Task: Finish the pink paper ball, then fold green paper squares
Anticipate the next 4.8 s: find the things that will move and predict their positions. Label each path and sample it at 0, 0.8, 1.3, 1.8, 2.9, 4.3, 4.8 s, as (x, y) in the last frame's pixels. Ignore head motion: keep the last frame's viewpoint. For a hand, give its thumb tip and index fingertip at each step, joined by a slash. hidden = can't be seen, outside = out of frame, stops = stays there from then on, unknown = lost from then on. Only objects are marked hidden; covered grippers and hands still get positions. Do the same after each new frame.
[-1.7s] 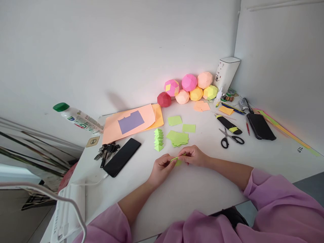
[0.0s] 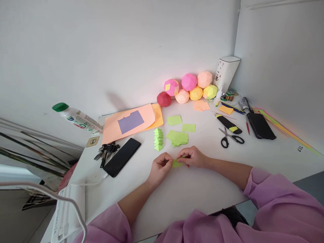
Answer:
left hand: (173, 159)/(172, 164) (177, 161)/(175, 164) (173, 157)/(171, 161) (175, 159)/(173, 163) (169, 155)/(171, 159) (175, 162)/(178, 154) (176, 161)/(177, 153)
right hand: (178, 161)/(178, 161) (180, 161)/(181, 162) (179, 156)/(181, 156) (179, 159)/(180, 160) (179, 157)/(185, 160) (178, 160)/(186, 161) (179, 160)/(181, 159)

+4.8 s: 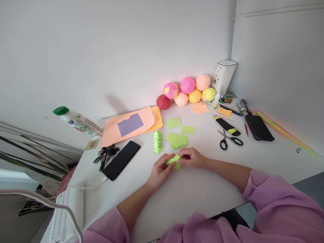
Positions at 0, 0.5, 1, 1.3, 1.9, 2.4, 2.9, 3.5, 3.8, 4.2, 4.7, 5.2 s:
left hand: (175, 163)/(176, 156) (175, 162)/(178, 159) (175, 162)/(179, 160) (175, 162)/(179, 162) (175, 163)/(178, 163) (175, 162)/(179, 163) (175, 163)/(179, 163) (175, 162)/(178, 163) (176, 163)/(178, 163) (175, 163)/(176, 161) (175, 161)/(173, 161) (174, 160)/(173, 163)
right hand: (178, 163)/(180, 162) (178, 160)/(179, 155) (178, 159)/(179, 158) (178, 159)/(179, 158) (178, 159)/(180, 159) (178, 159)/(179, 158) (178, 160)/(180, 160) (180, 153)/(179, 158) (177, 159)/(177, 161) stops

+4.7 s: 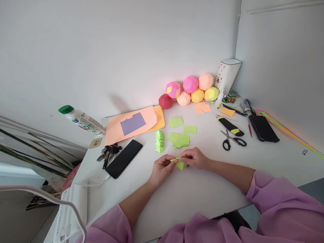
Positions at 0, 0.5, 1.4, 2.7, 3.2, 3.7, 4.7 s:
left hand: (177, 161)/(176, 161) (176, 160)/(175, 162) (174, 159)/(173, 157) (169, 156)/(169, 160) (178, 162)/(177, 166) (176, 161)/(173, 164) (172, 156)/(169, 154)
right hand: (180, 160)/(179, 162) (179, 160)/(180, 162) (180, 159)/(180, 161) (181, 157)/(181, 159) (180, 163)/(181, 164) (184, 160)/(186, 161) (181, 157)/(180, 154)

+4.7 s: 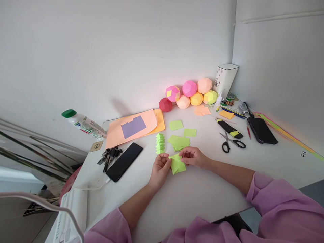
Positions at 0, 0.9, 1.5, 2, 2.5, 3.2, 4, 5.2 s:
left hand: (172, 158)/(169, 156) (175, 164)/(175, 156) (176, 164)/(175, 157) (176, 164)/(175, 157) (176, 164)/(175, 158) (176, 163)/(175, 157) (176, 163)/(174, 157) (177, 163)/(177, 165)
right hand: (181, 160)/(180, 156) (180, 160)/(177, 158) (180, 161)/(177, 161) (179, 163)/(177, 161) (179, 163)/(177, 162) (179, 162)/(177, 162) (180, 162)/(177, 162) (179, 164)/(179, 166)

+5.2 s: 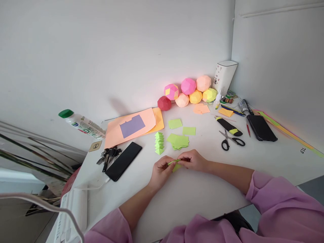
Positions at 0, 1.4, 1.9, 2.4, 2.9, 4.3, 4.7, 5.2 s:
green folded paper square: (176, 165) (178, 172) stops
left hand: (176, 162)/(176, 164) (178, 165)/(174, 171) (177, 164)/(167, 174) (176, 165)/(167, 174) (175, 162)/(170, 175) (176, 163)/(169, 172) (176, 163)/(169, 172) (178, 163)/(174, 164)

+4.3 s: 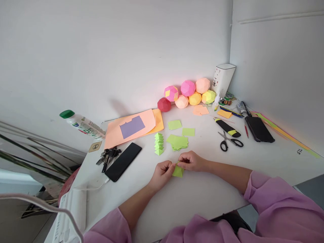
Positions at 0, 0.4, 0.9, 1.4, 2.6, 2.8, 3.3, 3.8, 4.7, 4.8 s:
green folded paper square: (178, 171) (178, 170) (177, 170) (173, 164) (166, 151) (166, 152) (166, 154) (184, 152) (187, 155) (187, 155)
left hand: (175, 164)/(168, 173) (175, 163)/(169, 173) (177, 164)/(173, 164) (171, 161)/(171, 160) (162, 155)/(161, 152) (164, 157)/(163, 152) (168, 159)/(164, 148) (186, 153)/(183, 145) (188, 155)/(186, 148) (188, 155)/(186, 148)
right hand: (178, 165)/(182, 166) (177, 165)/(182, 166) (178, 164)/(181, 166) (177, 157)/(180, 162) (166, 151)/(167, 143) (167, 151)/(166, 146) (167, 152)/(164, 149) (184, 152)/(181, 146) (190, 154)/(186, 150) (189, 154)/(186, 150)

